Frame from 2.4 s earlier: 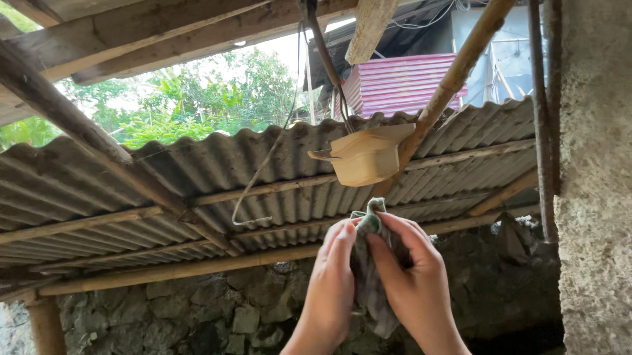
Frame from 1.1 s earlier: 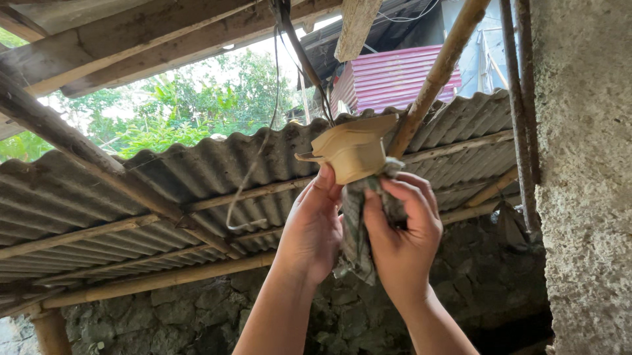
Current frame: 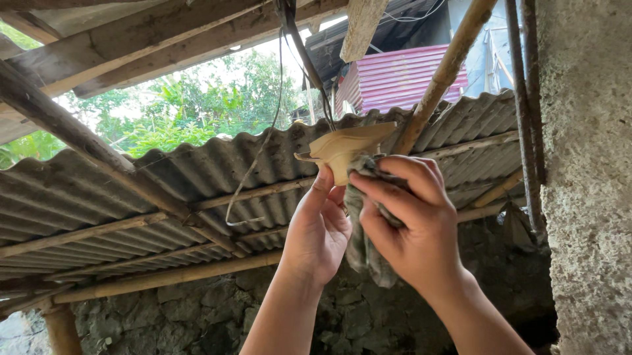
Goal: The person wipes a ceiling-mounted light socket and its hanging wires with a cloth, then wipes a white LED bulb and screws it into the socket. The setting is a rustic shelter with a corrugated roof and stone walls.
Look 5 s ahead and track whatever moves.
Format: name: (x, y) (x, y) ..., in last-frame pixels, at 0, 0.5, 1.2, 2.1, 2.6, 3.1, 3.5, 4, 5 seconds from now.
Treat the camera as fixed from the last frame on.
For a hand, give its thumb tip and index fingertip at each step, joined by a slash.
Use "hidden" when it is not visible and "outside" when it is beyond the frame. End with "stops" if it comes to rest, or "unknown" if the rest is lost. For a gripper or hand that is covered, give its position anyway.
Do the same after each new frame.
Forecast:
grey-green checked cloth: (365, 222) (383, 219) (401, 210) (399, 215) (395, 207) (394, 203) (398, 204) (413, 213) (327, 252)
left hand: (319, 164)/(341, 157) (322, 169)/(348, 162) (318, 168)/(343, 163) (317, 169)/(340, 168) (316, 170)/(339, 167) (320, 166)/(342, 165) (321, 166)/(341, 167) (323, 170)/(347, 170) (328, 206)/(324, 186)
right hand: (371, 203)/(364, 179) (381, 181)/(378, 164) (376, 176)/(381, 162) (370, 182)/(374, 166) (375, 180)/(374, 163) (371, 178)/(390, 139) (371, 177)/(395, 135) (389, 176)/(404, 151) (393, 166)/(363, 166)

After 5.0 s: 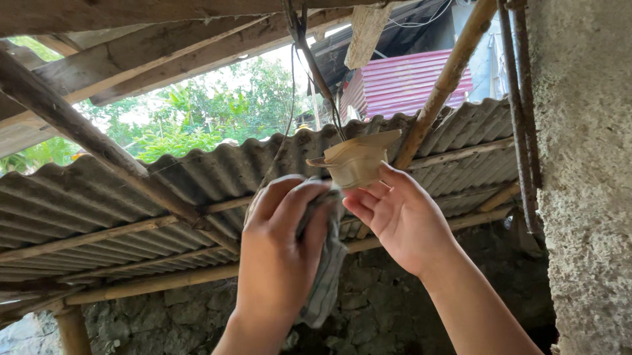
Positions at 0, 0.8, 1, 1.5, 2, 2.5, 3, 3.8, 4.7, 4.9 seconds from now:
grey-green checked cloth: (324, 251) (343, 234) (355, 232) (348, 229) (324, 246) (326, 238) (326, 237) (333, 235) (335, 239) (327, 238)
beige light socket with wires: (357, 159) (362, 146) (362, 145) (361, 144) (352, 151) (359, 148) (362, 147) (361, 143) (366, 140) (361, 147)
left hand: (325, 207)/(321, 188) (352, 185)/(350, 165) (364, 182)/(362, 168) (349, 186)/(347, 166) (319, 191)/(306, 178) (327, 187)/(319, 172) (329, 186)/(320, 173) (332, 182)/(322, 169) (337, 184)/(326, 171) (327, 188)/(317, 176)
right hand: (389, 168)/(361, 168) (383, 164)/(370, 166) (384, 161)/(369, 164) (381, 158)/(366, 161) (380, 156)/(358, 159) (381, 154)/(359, 156) (381, 152)/(359, 159) (377, 146)/(361, 152) (380, 147)/(368, 155) (382, 150)/(359, 157)

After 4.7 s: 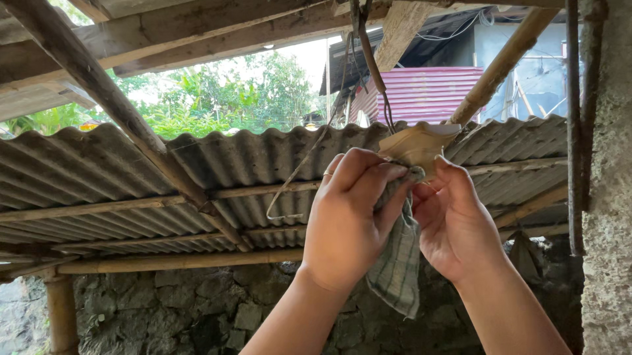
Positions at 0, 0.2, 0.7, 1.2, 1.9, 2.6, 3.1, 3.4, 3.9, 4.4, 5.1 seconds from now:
grey-green checked cloth: (397, 247) (381, 244) (380, 242) (390, 244) (383, 257) (447, 254) (432, 229) (415, 232) (440, 225) (447, 224) (447, 231)
beige light socket with wires: (418, 147) (414, 153) (418, 155) (426, 154) (411, 162) (408, 154) (386, 158) (379, 159) (373, 158) (367, 158) (373, 155)
left hand: (405, 189)/(397, 173) (385, 191)/(378, 177) (375, 191)/(365, 179) (393, 186)/(388, 171) (376, 211)/(372, 210) (435, 163)/(415, 172) (396, 169)/(395, 186) (383, 164)/(382, 183) (376, 157)/(385, 179) (372, 158)/(380, 178) (377, 156)/(384, 174)
right hand: (442, 156)/(422, 163) (447, 159)/(414, 163) (448, 157)/(403, 167) (449, 160)/(419, 157) (393, 242)/(396, 209) (454, 243)/(463, 216) (439, 205)/(453, 182) (422, 210)/(426, 189) (431, 197)/(434, 183) (430, 192)/(434, 180) (438, 196)/(438, 184)

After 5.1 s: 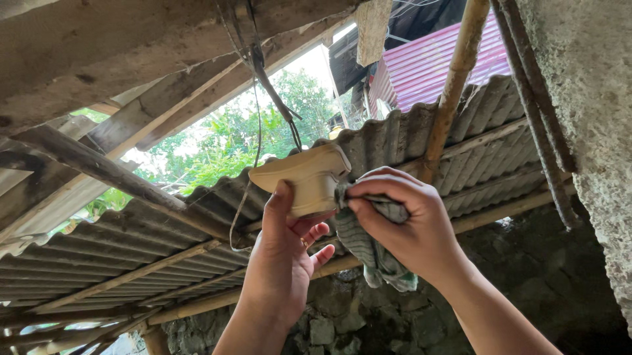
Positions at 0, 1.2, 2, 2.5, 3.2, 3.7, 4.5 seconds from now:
grey-green checked cloth: (371, 239) (360, 221) (344, 191) (370, 203) (356, 216) (354, 233) (358, 219)
beige light socket with wires: (304, 177) (301, 178) (287, 179) (306, 172) (304, 167) stops
left hand: (277, 190)/(312, 195) (278, 185)/(312, 196) (287, 186)/(311, 206) (290, 182)/(321, 194) (284, 176)/(322, 183) (279, 174)/(322, 186) (276, 176)/(317, 190)
right hand: (356, 207)/(351, 195) (349, 180)/(348, 169) (310, 168)/(317, 160) (357, 167)/(365, 156) (360, 174)/(355, 164) (346, 184)/(341, 178) (352, 175)/(348, 165)

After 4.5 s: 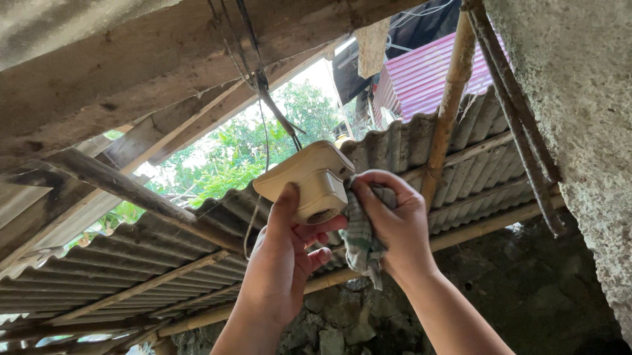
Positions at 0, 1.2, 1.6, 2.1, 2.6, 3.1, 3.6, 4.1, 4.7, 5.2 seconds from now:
grey-green checked cloth: (364, 229) (360, 248) (363, 217) (368, 229) (370, 226) (368, 222) (372, 226) (366, 233) (375, 258) (334, 265)
beige light socket with wires: (309, 181) (315, 191) (315, 186) (319, 191) (319, 187) (316, 184) (319, 183) (311, 185) (352, 171) (352, 171)
left hand: (285, 190)/(324, 201) (309, 194)/(331, 198) (310, 190)/(338, 208) (316, 195)/(341, 205) (316, 196)/(346, 205) (313, 190)/(343, 204) (315, 192)/(342, 200) (304, 187)/(339, 203) (345, 246)/(336, 231) (331, 261)/(328, 249)
right hand: (358, 186)/(353, 176) (370, 224)/(358, 196) (376, 198)/(378, 175) (376, 206)/(380, 193) (378, 200)/(377, 183) (374, 198)/(371, 180) (374, 198)/(374, 181) (371, 203)/(368, 184) (380, 217)/(377, 210) (385, 214)/(380, 196)

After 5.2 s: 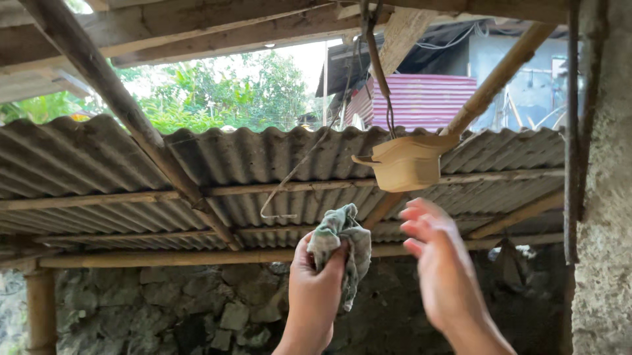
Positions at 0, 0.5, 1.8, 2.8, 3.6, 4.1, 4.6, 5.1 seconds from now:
grey-green checked cloth: (342, 248) (363, 217) (354, 192) (336, 193) (352, 202) (356, 249) (349, 235) (320, 219)
beige light socket with wires: (407, 163) (404, 165) (406, 160) (402, 170) (405, 174) (396, 174) (417, 176) (417, 176)
left hand: (343, 244)/(337, 231) (359, 206)/(357, 198) (359, 196)/(359, 187) (339, 207)/(330, 178) (359, 214)/(353, 185) (349, 240)/(344, 234) (319, 209)/(317, 202) (291, 197)/(297, 186)
right hand: (425, 219)/(415, 201) (401, 177)/(435, 164) (407, 171)/(424, 159) (405, 180)/(431, 165) (406, 187)/(432, 172) (395, 209)/(438, 177) (359, 227)/(361, 201) (319, 213)/(317, 197)

